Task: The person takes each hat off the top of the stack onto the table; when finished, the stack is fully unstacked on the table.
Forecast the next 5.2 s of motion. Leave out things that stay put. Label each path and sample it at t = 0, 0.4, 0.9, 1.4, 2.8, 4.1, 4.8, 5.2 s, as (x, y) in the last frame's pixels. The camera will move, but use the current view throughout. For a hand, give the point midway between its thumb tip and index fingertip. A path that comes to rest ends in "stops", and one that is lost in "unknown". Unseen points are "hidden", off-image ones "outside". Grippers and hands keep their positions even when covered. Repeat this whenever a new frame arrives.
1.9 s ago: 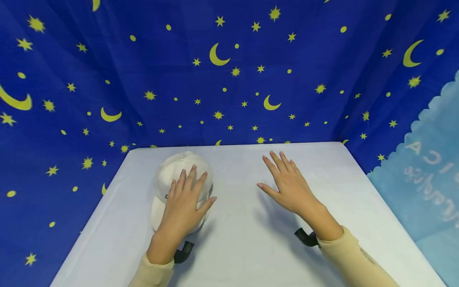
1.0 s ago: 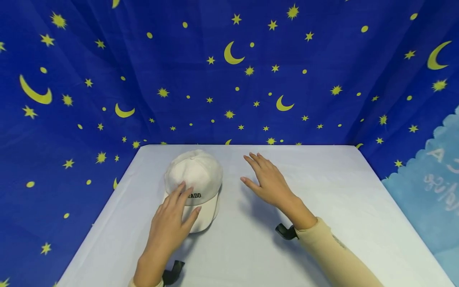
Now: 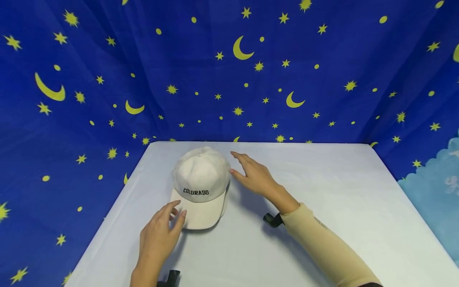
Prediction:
white Colorado baseball cap: (200, 184) (200, 184) (200, 184) (200, 183) (201, 178) (223, 174) (240, 176) (247, 177)
left hand: (180, 206) (177, 210) (172, 212) (171, 217) (173, 213) (195, 214) (213, 218) (221, 219)
right hand: (228, 161) (227, 163) (223, 167) (224, 166) (226, 160) (251, 153) (267, 154) (276, 154)

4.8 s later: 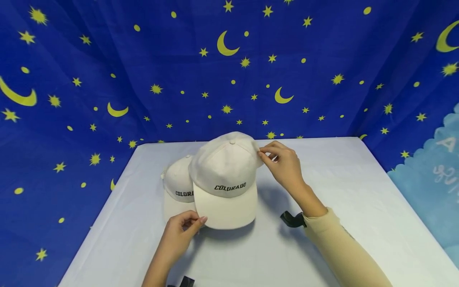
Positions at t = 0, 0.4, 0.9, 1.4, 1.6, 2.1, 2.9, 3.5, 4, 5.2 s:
white Colorado baseball cap: (227, 178) (234, 178) (244, 179) (261, 177) (266, 177) (279, 174) (295, 172) (305, 170) (314, 173) (334, 180)
left hand: (202, 221) (211, 222) (219, 223) (236, 222) (241, 222) (253, 219) (268, 213) (281, 211) (292, 212) (310, 216)
right hand: (256, 152) (265, 152) (277, 153) (294, 150) (300, 149) (314, 148) (332, 146) (340, 146) (348, 153) (370, 162)

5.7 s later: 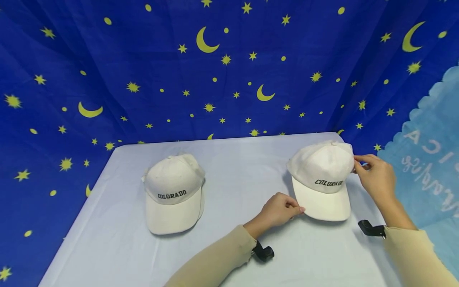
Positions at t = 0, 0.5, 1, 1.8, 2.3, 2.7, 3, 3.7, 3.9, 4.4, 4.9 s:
left hand: (302, 213) (306, 211) (309, 211) (310, 213) (312, 215) (312, 215) (312, 214) (313, 216) (314, 218) (305, 209) (289, 201)
right hand: (355, 159) (358, 161) (358, 162) (357, 163) (356, 164) (356, 165) (354, 166) (357, 162) (357, 158) (348, 150) (328, 149)

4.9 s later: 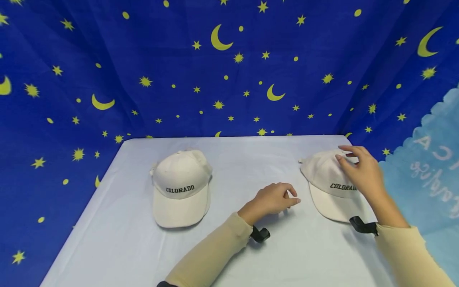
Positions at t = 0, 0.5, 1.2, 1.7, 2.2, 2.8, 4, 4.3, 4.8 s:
left hand: (297, 201) (286, 196) (264, 191) (254, 191) (239, 187) (221, 189) (162, 199) (155, 204) (152, 211)
right hand: (338, 151) (324, 151) (314, 149) (298, 150) (282, 153) (263, 154) (221, 156) (215, 155) (207, 155)

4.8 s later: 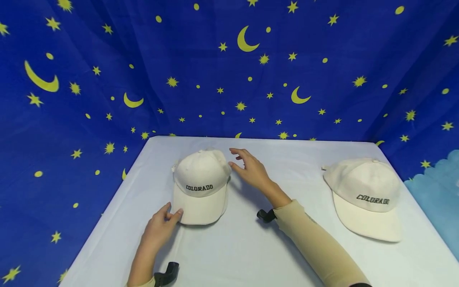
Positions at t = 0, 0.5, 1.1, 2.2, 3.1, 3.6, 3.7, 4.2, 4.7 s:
white Colorado baseball cap: (200, 184) (200, 184) (200, 184) (200, 182) (199, 179) (200, 176) (200, 175) (202, 170) (199, 166)
left hand: (172, 207) (174, 208) (174, 217) (175, 217) (175, 215) (175, 212) (176, 211) (178, 209) (176, 204)
right hand: (227, 156) (225, 160) (224, 168) (223, 166) (222, 162) (224, 159) (225, 158) (227, 155) (227, 150)

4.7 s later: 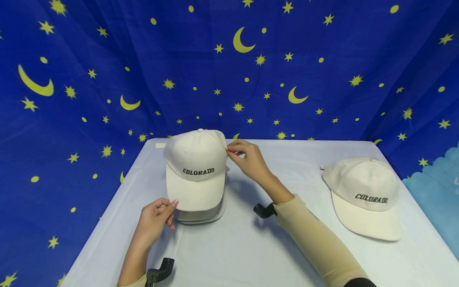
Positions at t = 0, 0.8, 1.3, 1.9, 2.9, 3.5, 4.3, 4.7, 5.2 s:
white Colorado baseball cap: (196, 167) (210, 166) (222, 167) (236, 168) (253, 170) (264, 170) (273, 175) (277, 176) (281, 177)
left hand: (173, 206) (188, 207) (200, 209) (214, 211) (230, 209) (239, 208) (247, 210) (251, 211) (256, 212)
right hand: (225, 152) (238, 148) (252, 147) (264, 148) (284, 152) (297, 155) (304, 160) (309, 162) (313, 163)

